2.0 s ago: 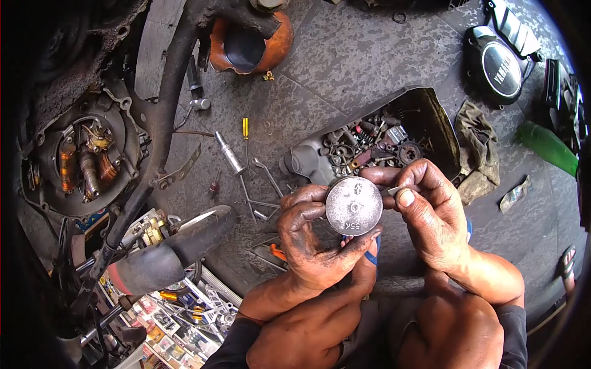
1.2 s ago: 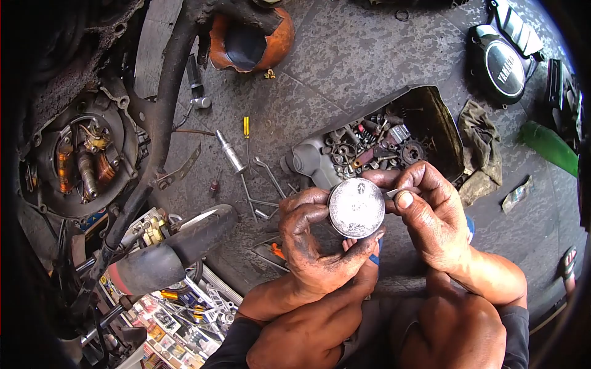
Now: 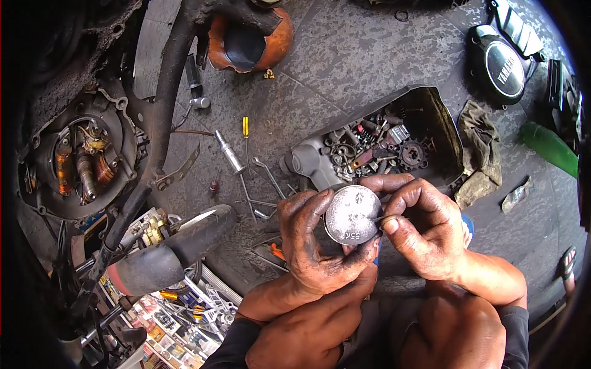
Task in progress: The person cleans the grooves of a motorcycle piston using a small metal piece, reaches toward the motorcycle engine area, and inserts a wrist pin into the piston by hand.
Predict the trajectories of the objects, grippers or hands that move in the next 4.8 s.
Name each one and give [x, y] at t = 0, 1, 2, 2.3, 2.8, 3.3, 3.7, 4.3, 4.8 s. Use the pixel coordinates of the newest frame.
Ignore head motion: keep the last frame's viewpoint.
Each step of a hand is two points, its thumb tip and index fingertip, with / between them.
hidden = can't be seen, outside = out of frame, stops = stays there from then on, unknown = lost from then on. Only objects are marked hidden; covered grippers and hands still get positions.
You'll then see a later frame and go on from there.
small metal scraper piece: [379, 220] [369, 231] hidden hidden hidden [379, 226] [372, 230] hidden hidden
right hand: [385, 225]/[389, 212] [376, 238]/[379, 223] [377, 245]/[370, 230] [374, 247]/[372, 231] [370, 246]/[370, 230] [387, 231]/[390, 220] [380, 238]/[382, 227] [371, 245]/[372, 231] [370, 245]/[370, 233]

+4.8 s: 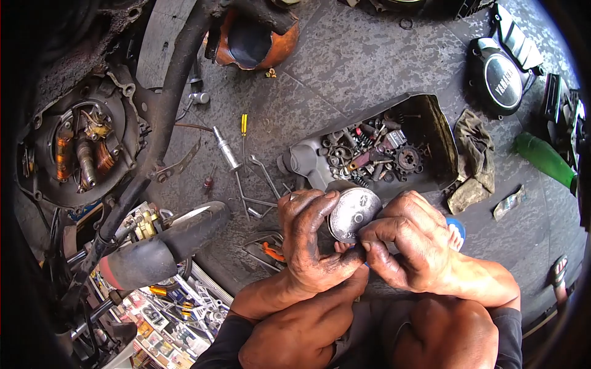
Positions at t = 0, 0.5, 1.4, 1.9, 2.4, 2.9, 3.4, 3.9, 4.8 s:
silver motorcycle piston: [354, 215] [317, 267] outside outside outside outside outside outside outside
small metal scraper piece: hidden [368, 306] outside outside outside outside outside outside outside
left hand: [367, 239]/[332, 195] [348, 286]/[262, 243] outside outside outside outside outside outside outside
right hand: [367, 243]/[368, 232] [382, 315]/[390, 295] outside outside outside outside stops

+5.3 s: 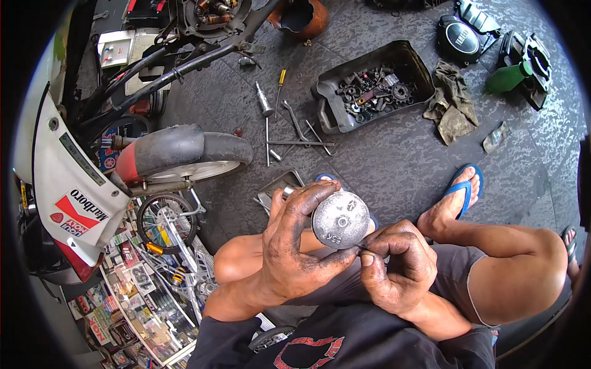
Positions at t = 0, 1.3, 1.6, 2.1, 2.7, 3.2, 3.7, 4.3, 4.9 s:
silver motorcycle piston: [341, 220] [348, 229] [349, 229] [353, 229] [350, 222] [348, 224] [352, 226] stops
small metal scraper piece: [360, 247] [374, 232] [370, 236] [372, 232] [372, 234] [361, 240] [363, 238] [358, 247] [360, 247]
steel wrist pin: [290, 192] [298, 193] [300, 193] [304, 192] [297, 192] [297, 195] stops
left hand: [349, 251]/[330, 188] [354, 255]/[340, 193] [355, 257]/[341, 193] [355, 257]/[347, 195] [355, 249]/[342, 189] [350, 252]/[341, 192] [353, 251]/[347, 194] [353, 252]/[350, 194] [352, 255]/[345, 199]
right hand: [361, 251]/[371, 248] [376, 239]/[384, 234] [372, 241]/[382, 237] [374, 239]/[384, 236] [374, 239]/[382, 234] [365, 245]/[369, 235] [368, 242]/[372, 237] [366, 248]/[370, 243] [368, 248]/[373, 244]

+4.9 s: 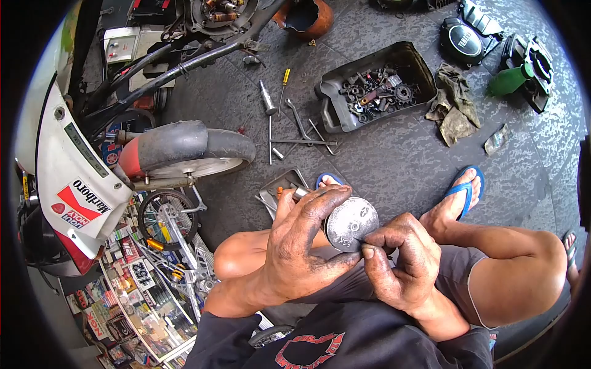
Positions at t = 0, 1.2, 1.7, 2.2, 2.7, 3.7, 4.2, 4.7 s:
silver motorcycle piston: [351, 224] [353, 223] [355, 222] [353, 210] [198, 88] [157, 88] [157, 87] [164, 90]
steel wrist pin: [300, 194] [303, 193] [305, 192] [308, 184] hidden hidden hidden hidden
left hand: [352, 251]/[346, 194] [353, 250]/[351, 193] [353, 247]/[353, 192] [357, 240]/[349, 181] [252, 127]/[194, 44] [159, 85]/[164, 67] [170, 81]/[162, 60] [174, 76]/[173, 64]
right hand: [368, 243]/[373, 239] [365, 242]/[367, 237] [365, 238]/[369, 236] [378, 223]/[382, 224] [389, 101]/[394, 101] unknown

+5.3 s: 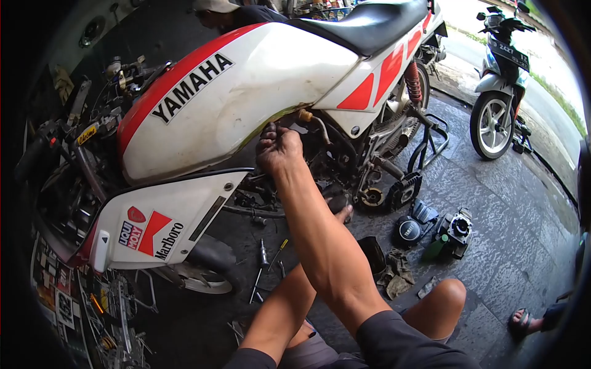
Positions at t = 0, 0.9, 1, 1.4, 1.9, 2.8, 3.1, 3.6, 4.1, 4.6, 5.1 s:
silver motorcycle piston: [338, 204] [339, 194] [340, 193] [340, 188] [342, 194] [353, 188] [354, 188] [358, 185] [353, 187] stops
steel wrist pin: hidden hidden hidden hidden [320, 185] [334, 182] [336, 182] [340, 178] [336, 181] stops
left hand: [349, 206]/[336, 200] [351, 184]/[332, 177] [344, 181]/[333, 175] [353, 197]/[336, 178] [348, 210]/[337, 178] [275, 127]/[283, 133] [273, 126]/[272, 124] [271, 128]/[272, 143] [282, 137]/[292, 150] [268, 132]/[290, 130] [284, 137]/[299, 143]
right hand: [279, 125]/[278, 123] [294, 165]/[301, 164] [323, 174]/[327, 174] [369, 183]/[355, 189] [352, 188]/[344, 185] [364, 181]/[355, 181] stops

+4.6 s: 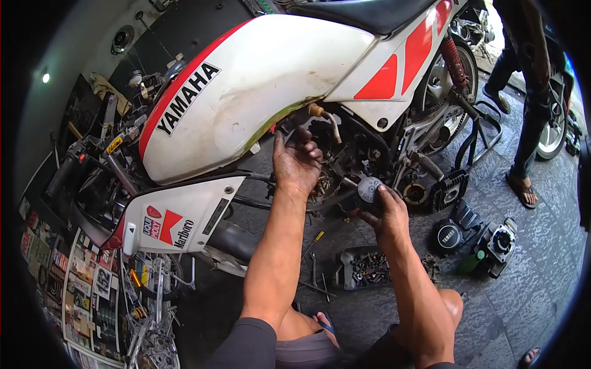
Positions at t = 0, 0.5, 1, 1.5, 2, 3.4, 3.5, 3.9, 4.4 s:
silver motorcycle piston: [370, 191] [371, 190] [349, 214] [347, 237] [346, 237] [342, 259] stops
steel wrist pin: [351, 183] [351, 182] [325, 201] [325, 217] [326, 215] [327, 228] stops
left hand: [277, 130]/[300, 128] [293, 135]/[309, 141] [330, 215]/[338, 199] [326, 236]/[336, 213] [327, 234]/[334, 213] [330, 230]/[342, 241] stops
right hand: [381, 185]/[374, 183] [384, 184]/[376, 182] [363, 210]/[351, 199] [368, 230]/[352, 219] [366, 231]/[348, 225] [323, 280]/[348, 245] stops

